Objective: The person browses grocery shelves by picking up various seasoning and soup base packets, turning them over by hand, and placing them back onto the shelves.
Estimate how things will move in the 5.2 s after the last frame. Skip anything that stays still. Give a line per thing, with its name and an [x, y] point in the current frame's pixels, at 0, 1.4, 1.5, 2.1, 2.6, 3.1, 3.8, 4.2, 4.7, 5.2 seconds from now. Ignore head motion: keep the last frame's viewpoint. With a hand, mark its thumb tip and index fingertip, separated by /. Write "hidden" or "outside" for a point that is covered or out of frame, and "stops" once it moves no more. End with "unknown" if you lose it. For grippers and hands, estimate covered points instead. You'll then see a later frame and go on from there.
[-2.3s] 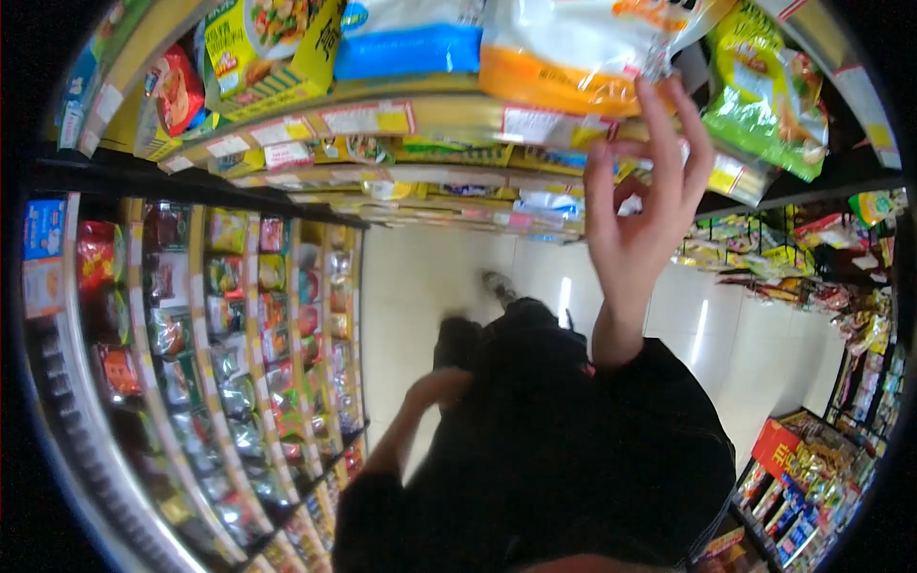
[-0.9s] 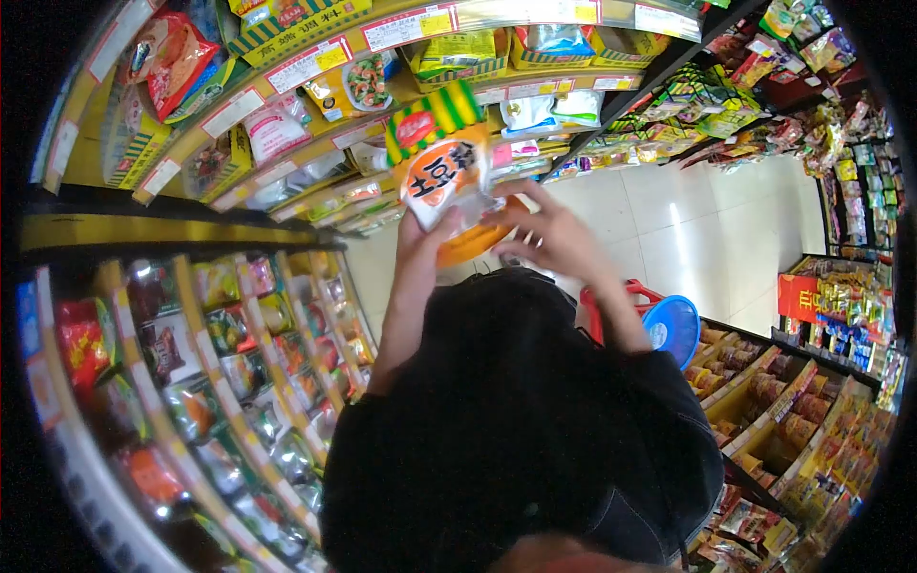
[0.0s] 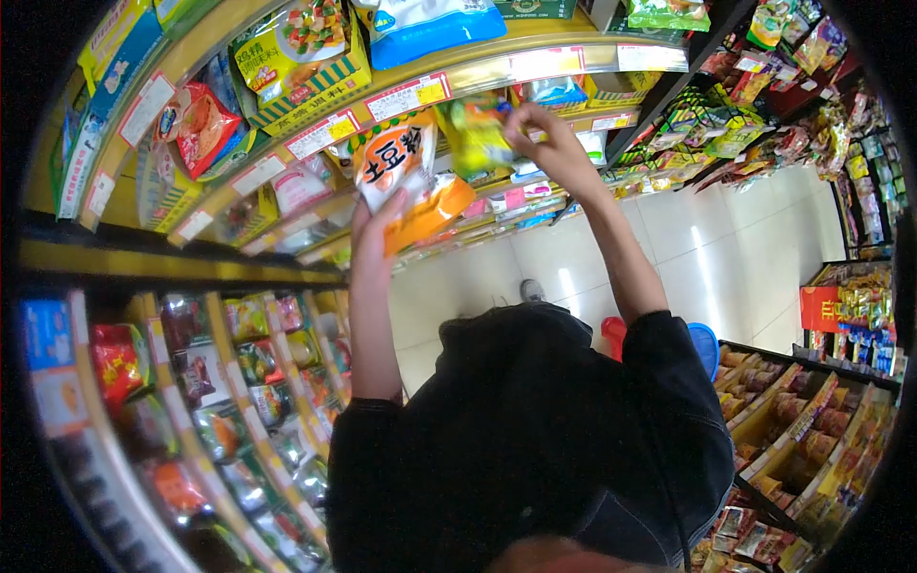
orange and white potato starch bag: [408, 179] [449, 114] stops
small yellow-green seasoning packet: [480, 132] [530, 41] [534, 41] hidden hidden [524, 23] stops
blue and white starch bag: [430, 26] [430, 26] [430, 26] [441, 113] [453, 197] [340, 277] [351, 182] [380, 142] [370, 155] [366, 159]
yellow and green chicken bouillon bag: [344, 155] [344, 155] [344, 155] [344, 155] [344, 155] [344, 155] [452, 153] [397, 38] [410, 30] [410, 30]
left hand: [400, 194]/[390, 173] [408, 80]/[417, 68] [390, 35]/[397, 7] [417, 35]/outside [447, 244]/[451, 229] [363, 316]/[350, 311] [337, 223]/[347, 193] [349, 172]/[363, 130] [349, 201]/[362, 148] [418, 237]/[410, 213]
right hand: [505, 137]/[512, 133] [564, 49]/outside [561, 46]/outside [582, 44]/outside [584, 55]/[565, 2] [402, 180]/[392, 151] [508, 212]/[497, 177] [449, 44]/[424, 1] [560, 140]/[549, 126] [572, 85]/[583, 88]

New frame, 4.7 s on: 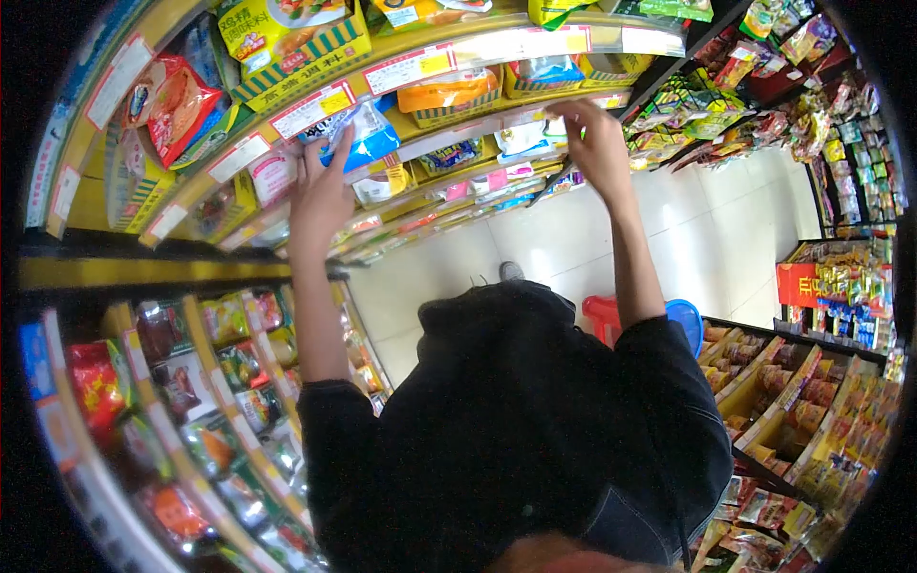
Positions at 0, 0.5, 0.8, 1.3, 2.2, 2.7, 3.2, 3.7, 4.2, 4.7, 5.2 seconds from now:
small light blue clear packet: [545, 69] [546, 68] [532, 168] [299, 292] [197, 77] [188, 88] [209, 78] [181, 101] [180, 99] [180, 99] hidden
small red seasoning packet: [175, 105] [175, 105] [175, 105] [175, 105] [540, 168] [534, 72] [547, 66] stops
left hand: [335, 184]/[351, 127] [414, 221]/[405, 194] [456, 227]/[460, 208] [302, 335]/[288, 310] [167, 101]/[142, 111] [212, 139]/[177, 118] [205, 76]/[180, 45] [181, 145]/[159, 119] [236, 213]/[218, 204] [554, 321]/[557, 320] [629, 292]/[619, 289]
right hand: [563, 118]/[552, 103] [571, 64]/[579, 68] [556, 192]/[563, 196] [184, 130]/[160, 116] [567, 191]/[569, 192] [565, 70]/[561, 57] [581, 128]/[582, 99] [555, 215]/[550, 194] [544, 266]/[542, 249] [605, 300]/[601, 292] [667, 310]/[660, 305]

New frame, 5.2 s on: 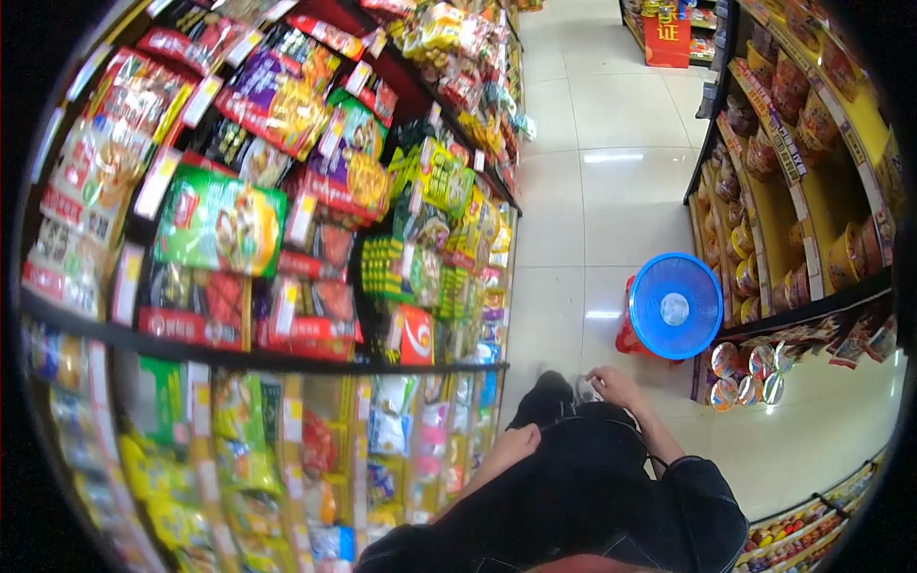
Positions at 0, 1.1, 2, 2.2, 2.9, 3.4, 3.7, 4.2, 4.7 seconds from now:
left hand: [536, 435]/[534, 436] [533, 145]/[532, 150] [552, 48]/[551, 52] [537, 34]/[538, 40] [546, 13]/[552, 18] [556, 12]/[561, 18] [570, 29]/[576, 33] [549, 24]/[562, 32] outside/[561, 3]
right hand: [592, 380]/[587, 379] [576, 142]/[575, 145] [497, 13]/[488, 12] [488, 3]/[483, 5] [502, 3]/[499, 5] [497, 1]/[489, 4] [486, 6]/[478, 7] [501, 1]/[499, 4] outside

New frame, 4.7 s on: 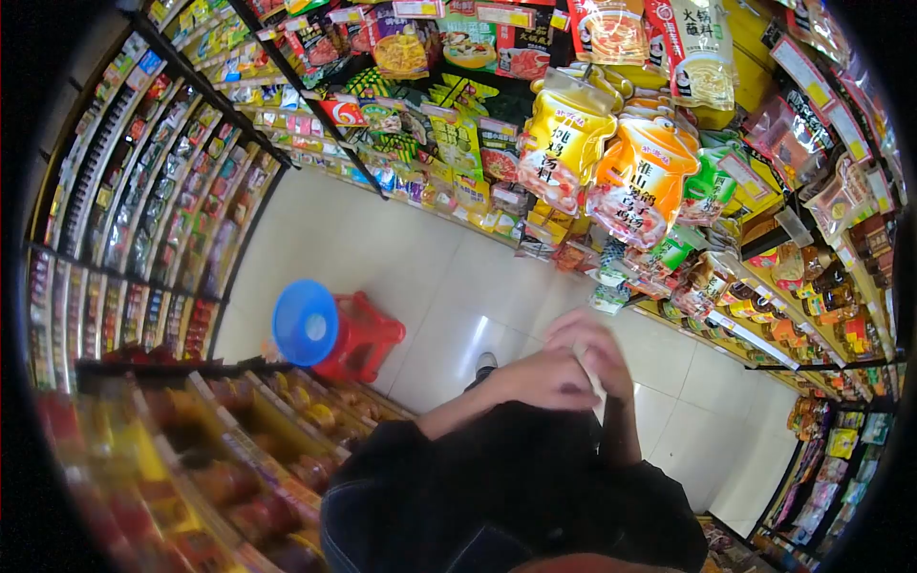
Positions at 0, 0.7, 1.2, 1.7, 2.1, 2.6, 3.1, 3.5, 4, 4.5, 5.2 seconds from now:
purple and red fish seasoning packet: [398, 46] [398, 46] [398, 46] [398, 46] [398, 46] [398, 46] [398, 43] [397, 41] [350, 58] [351, 116] [304, 116]
left hand: [590, 405]/[570, 402] [624, 358]/[622, 336] [632, 366]/[654, 311] [550, 373]/[556, 305] [478, 310]/[473, 264] [323, 149]/[334, 153] [378, 48]/[370, 46] [380, 44]/[373, 39] [341, 56]/[351, 51] [329, 128]/[340, 109] [296, 114]/[298, 110]
right hand: [582, 362]/[557, 348] [610, 337]/[575, 357] [599, 330]/[576, 334] [516, 323]/[497, 322] [425, 304]/[411, 295] [388, 175]/[384, 172] [421, 143]/[418, 146] [412, 149]/[411, 153] [406, 128]/[403, 127] [362, 95]/[368, 91] [312, 112]/[320, 105]

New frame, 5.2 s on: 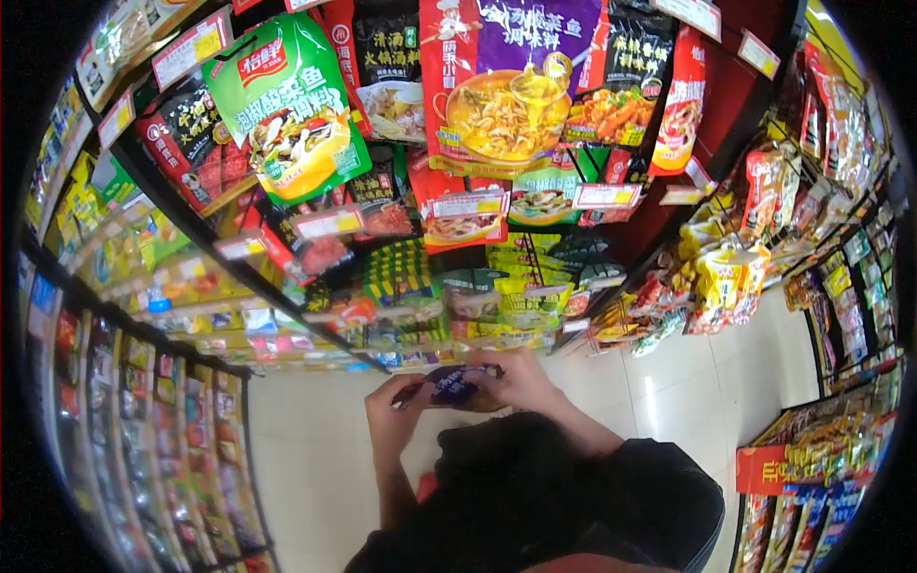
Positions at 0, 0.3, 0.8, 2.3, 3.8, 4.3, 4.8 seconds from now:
purple and red fish seasoning packet: [451, 387] [463, 392] [446, 407] [359, 465] [284, 265] [288, 267] [305, 254]
black and red hot pot base packet: [308, 246] [308, 246] [308, 246] [300, 249] [514, 360] [512, 352] [520, 355]
left hand: [428, 387]/[422, 379] [429, 400]/[426, 390] [415, 406]/[411, 402] [331, 477]/[333, 477] [239, 257]/[231, 243] [245, 243]/[239, 227] [259, 232]/[250, 206]
right hand: [468, 378]/[468, 360] [464, 385]/[464, 366] [448, 403]/[446, 389] [310, 246]/[324, 227] [535, 351]/[535, 333] [532, 341]/[528, 330] [543, 345]/[542, 333]

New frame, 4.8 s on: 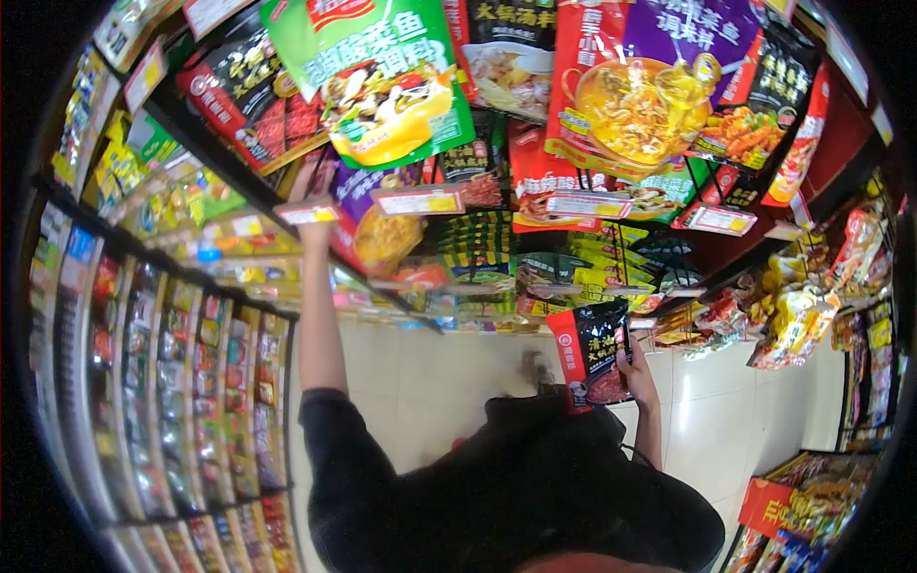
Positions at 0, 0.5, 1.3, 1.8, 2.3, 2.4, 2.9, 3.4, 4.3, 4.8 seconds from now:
black and red hot pot base packet: [592, 355] [669, 336] [775, 371] [758, 351] [798, 290] [793, 246] [701, 93] [690, 87] [691, 92] [711, 102]
purple and red fish seasoning packet: [652, 79] [652, 79] [629, 109] [670, 144] [449, 328] [449, 370] [418, 362] [421, 350] [424, 352] [423, 343]
left hand: [327, 192]/[317, 164] [345, 216]/[315, 200] [614, 73]/[534, 29] [619, 27]/[621, 27] [332, 336]/[336, 295] [366, 368]/[371, 345] [367, 362]/[381, 351] [373, 348]/[386, 341] stops
right hand: [617, 350]/[617, 335] [693, 357]/[705, 334] [769, 354]/[786, 327] [751, 352]/[767, 327] [792, 283]/[802, 233] [789, 234]/[798, 180] [757, 90]/[761, 36] [752, 86]/[756, 30] [750, 83]/[755, 28] [764, 86]/[765, 27]

